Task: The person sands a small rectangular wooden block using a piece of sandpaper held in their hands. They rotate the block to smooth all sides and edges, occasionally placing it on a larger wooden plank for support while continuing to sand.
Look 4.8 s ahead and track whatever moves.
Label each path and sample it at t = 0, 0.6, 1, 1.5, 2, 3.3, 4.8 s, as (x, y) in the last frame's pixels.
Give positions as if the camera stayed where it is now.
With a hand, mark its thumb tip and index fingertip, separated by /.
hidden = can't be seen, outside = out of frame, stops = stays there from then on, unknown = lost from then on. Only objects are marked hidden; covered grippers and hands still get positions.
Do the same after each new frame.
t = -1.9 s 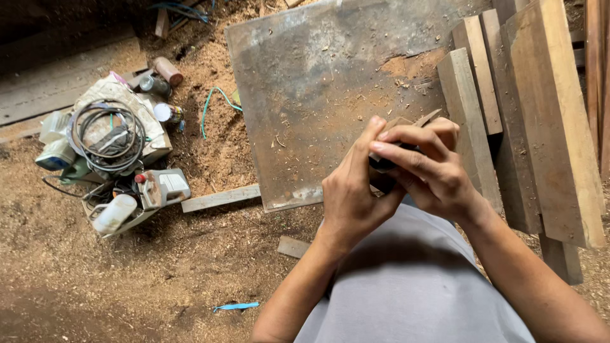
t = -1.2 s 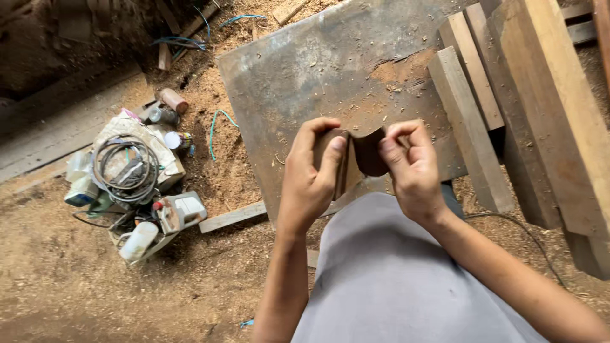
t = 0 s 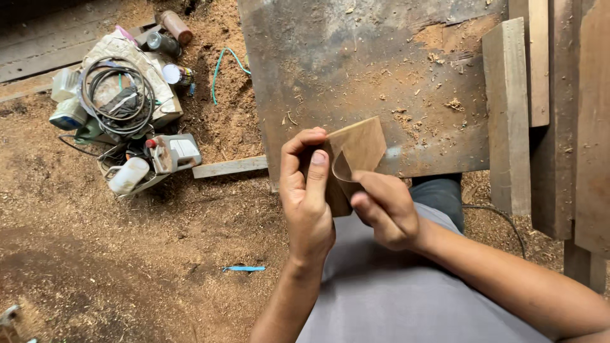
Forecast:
small wooden block: (353, 157) (348, 175) (346, 176) (354, 160) (345, 178) (356, 182) (359, 180)
dark curled piece of sandpaper: (344, 176) (374, 153) (368, 148) (352, 191) (358, 170) (374, 143) (377, 144)
left hand: (319, 155)/(320, 137) (325, 158)/(330, 153) (323, 161)/(329, 156) (324, 165)/(329, 160) (323, 169)/(329, 163) (336, 166)/(342, 159) (336, 163)/(342, 155)
right hand: (362, 203)/(350, 185) (375, 123)/(365, 137) (362, 120)/(364, 137) (365, 185)/(364, 197) (363, 163)/(358, 169) (370, 130)/(367, 134) (375, 139)/(370, 141)

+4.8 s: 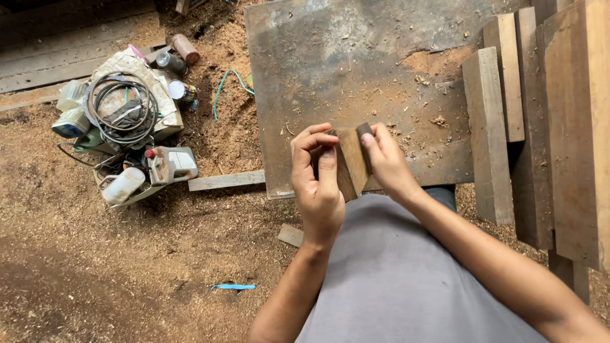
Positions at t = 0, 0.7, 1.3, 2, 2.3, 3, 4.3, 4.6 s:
dark curled piece of sandpaper: (365, 142) (359, 147) (368, 148) (373, 162) (371, 172) (368, 167) (364, 167) (367, 163)
left hand: (328, 150)/(333, 142) (336, 142)/(342, 135) (330, 141)/(337, 133) (342, 139)/(349, 132) (339, 137)/(346, 131) (334, 138)/(343, 131) (334, 134)/(341, 128) (338, 138)/(345, 131)
right hand: (363, 137)/(358, 139) (377, 164)/(370, 155) (373, 153)/(364, 145) (380, 186)/(373, 139) (378, 190)/(369, 149) (375, 183)/(367, 147) (376, 195)/(365, 144) (369, 189)/(364, 136)

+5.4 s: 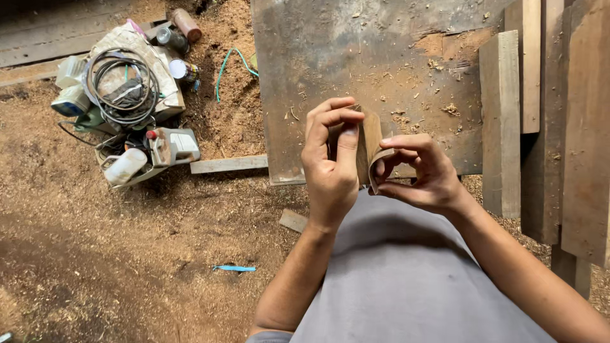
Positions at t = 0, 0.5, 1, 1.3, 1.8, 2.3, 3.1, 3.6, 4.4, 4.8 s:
small wooden block: (364, 145) (371, 149) (381, 151) (392, 151) (387, 145) (374, 145) (363, 147) (367, 149) (373, 148) (374, 143)
dark curled piece of sandpaper: (378, 168) (385, 156) (393, 164) (406, 156) (408, 124) (392, 131) (383, 146) (383, 143) (381, 139) (375, 131)
left hand: (349, 126)/(358, 124) (358, 129)/(368, 120) (371, 129)/(381, 120) (379, 132)/(394, 119) (375, 124)/(381, 101) (362, 126)/(361, 103) (352, 127)/(350, 105) (350, 130)/(354, 110) (352, 128)/(356, 112) (356, 124)/(359, 111)
right hand: (382, 195)/(388, 147) (384, 181)/(387, 133) (396, 186)/(394, 130) (404, 188)/(404, 124) (398, 164)/(403, 94) (400, 153)/(395, 106) (397, 154)/(396, 152) (385, 133)/(386, 142) (380, 131)/(380, 138) (389, 154)/(383, 144)

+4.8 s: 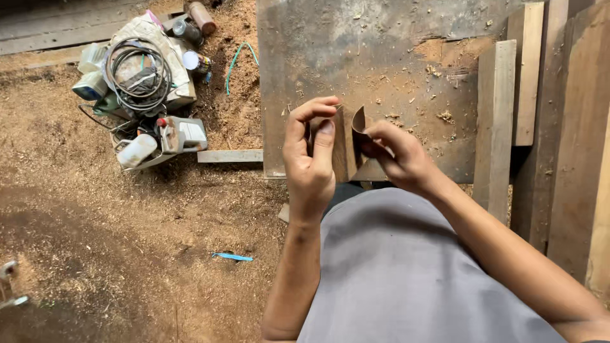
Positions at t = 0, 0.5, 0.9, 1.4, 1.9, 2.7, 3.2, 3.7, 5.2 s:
small wooden block: (343, 143) (354, 143) (364, 141) (366, 140) (363, 138) (352, 143) (364, 142) (375, 141) (359, 143)
dark curled piece of sandpaper: (359, 131) (370, 140) (380, 136) (382, 136) (381, 123) (370, 123) (377, 114) (388, 111) (374, 142)
left hand: (327, 124)/(330, 111) (336, 120)/(342, 110) (350, 118)/(357, 106) (356, 116)/(363, 105) (354, 116)/(359, 103) (335, 117)/(341, 100) (345, 118)/(357, 106) (362, 117)/(373, 107) (343, 119)/(352, 107)
right hand: (373, 155)/(366, 144) (374, 158)/(373, 150) (383, 157)/(377, 117) (388, 152)/(381, 112) (392, 143)/(385, 104) (385, 142)/(374, 102) (388, 127)/(378, 95) (392, 122)/(382, 90) (394, 151)/(381, 120)

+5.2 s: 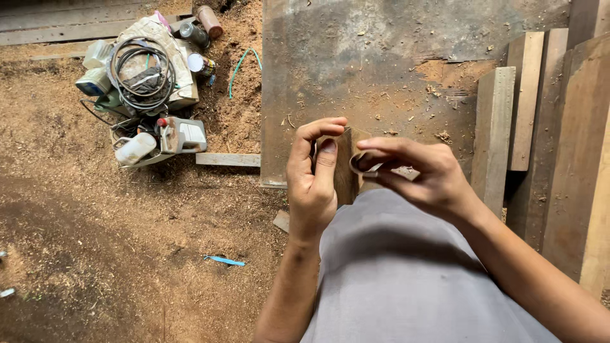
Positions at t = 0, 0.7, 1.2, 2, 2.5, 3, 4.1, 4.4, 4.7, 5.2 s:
small wooden block: (344, 166) (354, 167) (359, 168) (373, 169) (373, 168) (379, 171) (380, 164) (374, 160) (369, 160) (367, 167)
dark curled piece of sandpaper: (361, 164) (382, 154) (368, 177) (377, 180) (382, 133) (412, 147) (403, 167) (390, 175) (387, 171) (388, 165)
left hand: (330, 141)/(339, 130) (391, 231)/(330, 118) (391, 206)/(342, 118) (401, 212)/(357, 116) (397, 205)/(357, 117) (413, 212)/(362, 113) (411, 210)/(359, 109) (405, 217)/(360, 109) (401, 212)/(356, 109) (394, 216)/(347, 109)
right hand: (380, 175)/(369, 144) (383, 174)/(391, 118) (379, 187)/(374, 141) (393, 191)/(383, 151) (389, 162)/(387, 110) (407, 184)/(384, 160) (394, 212)/(372, 164) (381, 244)/(358, 189) (390, 242)/(353, 190) (382, 218)/(352, 179)

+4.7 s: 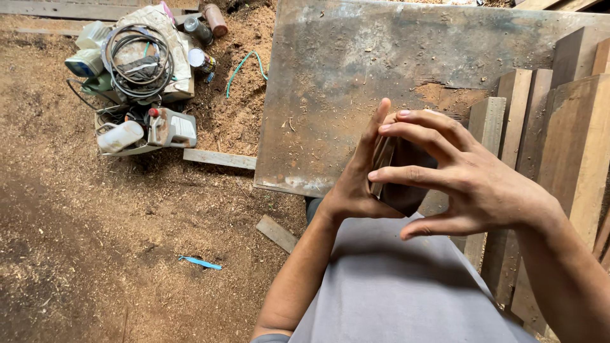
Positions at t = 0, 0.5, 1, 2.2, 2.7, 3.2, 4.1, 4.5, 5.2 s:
small wooden block: (385, 160) (383, 166) (379, 167) (358, 191) (365, 188) (372, 184) (355, 176) (370, 177) (362, 181)
dark curled piece of sandpaper: (408, 167) (409, 161) (402, 175) (361, 191) (350, 194) (393, 149) (363, 169) (398, 149) (395, 142)
left hand: (409, 213)/(380, 110) (402, 216)/(371, 109) (400, 222)/(380, 106) (355, 221)/(391, 145) (349, 220)/(395, 137) (360, 224)/(394, 146) (360, 214)/(394, 136) (356, 214)/(395, 137) (348, 222)/(390, 144)
right hand: (402, 237)/(375, 181) (396, 213)/(375, 171) (390, 232)/(379, 194) (331, 205)/(339, 163) (327, 206)/(341, 165) (357, 170)/(372, 134) (340, 181)/(355, 157) (357, 162)/(370, 140) (347, 168)/(360, 148)

